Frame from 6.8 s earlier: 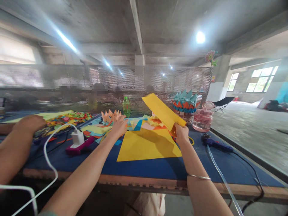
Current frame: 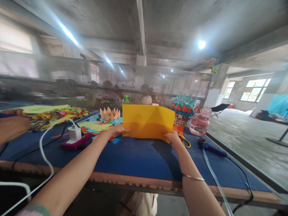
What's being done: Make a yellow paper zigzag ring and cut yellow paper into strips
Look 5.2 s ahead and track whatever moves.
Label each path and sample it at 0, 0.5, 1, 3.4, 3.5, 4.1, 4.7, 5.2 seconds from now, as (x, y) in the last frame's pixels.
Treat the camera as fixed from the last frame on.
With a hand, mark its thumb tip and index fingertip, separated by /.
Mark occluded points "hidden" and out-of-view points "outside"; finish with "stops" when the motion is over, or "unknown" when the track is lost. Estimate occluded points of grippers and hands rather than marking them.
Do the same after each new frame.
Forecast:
yellow paper sheet: (148, 122) (146, 122) (143, 117) (148, 122) (146, 123) (144, 122) (141, 116) (136, 114)
scissors with red and yellow handles: (184, 140) (184, 140) (184, 140) (184, 140) (184, 140) (184, 140) (184, 140) (176, 139)
left hand: (132, 132)/(134, 126) (130, 129)/(131, 124) (125, 123)/(125, 114) unknown

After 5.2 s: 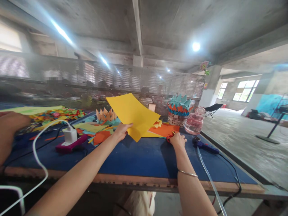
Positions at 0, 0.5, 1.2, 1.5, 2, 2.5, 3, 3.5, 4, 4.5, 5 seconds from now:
yellow paper sheet: (133, 115) (133, 113) (120, 106) (124, 107) (126, 109) (130, 113) (126, 107) (122, 105) (127, 107) stops
scissors with red and yellow handles: (171, 138) (168, 131) (147, 135) (144, 136) (143, 135) (147, 134) (149, 134) (143, 136) stops
left hand: (136, 124)/(134, 117) (134, 122)/(132, 117) (122, 117)/(119, 111) (125, 119)/(123, 113) (125, 120)/(124, 114) (130, 121)/(129, 117) (128, 119)/(126, 112) (123, 118)/(122, 111) (125, 119)/(122, 109) stops
right hand: (171, 138)/(176, 135) (164, 127)/(167, 127) (146, 132)/(145, 134) (143, 133)/(143, 136) (143, 132)/(144, 136) (146, 127)/(149, 129) (149, 126)/(150, 129) (141, 132)/(143, 139) stops

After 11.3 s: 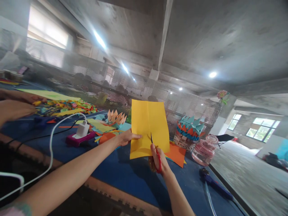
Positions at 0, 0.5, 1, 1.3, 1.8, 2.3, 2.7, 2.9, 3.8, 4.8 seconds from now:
yellow paper sheet: (149, 128) (150, 130) (150, 130) (151, 132) (151, 133) (151, 134) (152, 135) (152, 135) (151, 138) (150, 140)
left hand: (144, 138)/(146, 133) (145, 140)/(147, 135) (145, 141)/(147, 136) (145, 143)/(148, 137) (146, 144)/(149, 137) (146, 145)/(149, 139) (147, 148)/(151, 141) (147, 148)/(151, 142) (149, 151)/(152, 145) (147, 149)/(152, 142)

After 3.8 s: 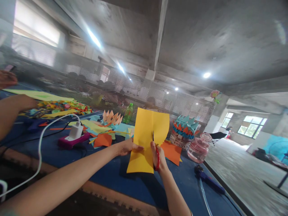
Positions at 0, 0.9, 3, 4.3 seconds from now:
yellow paper sheet: (148, 138) (146, 140) (141, 148) (141, 153)
left hand: (145, 151)/(148, 145) (143, 149)/(148, 142) (141, 135)/(143, 132) (143, 139)/(144, 135)

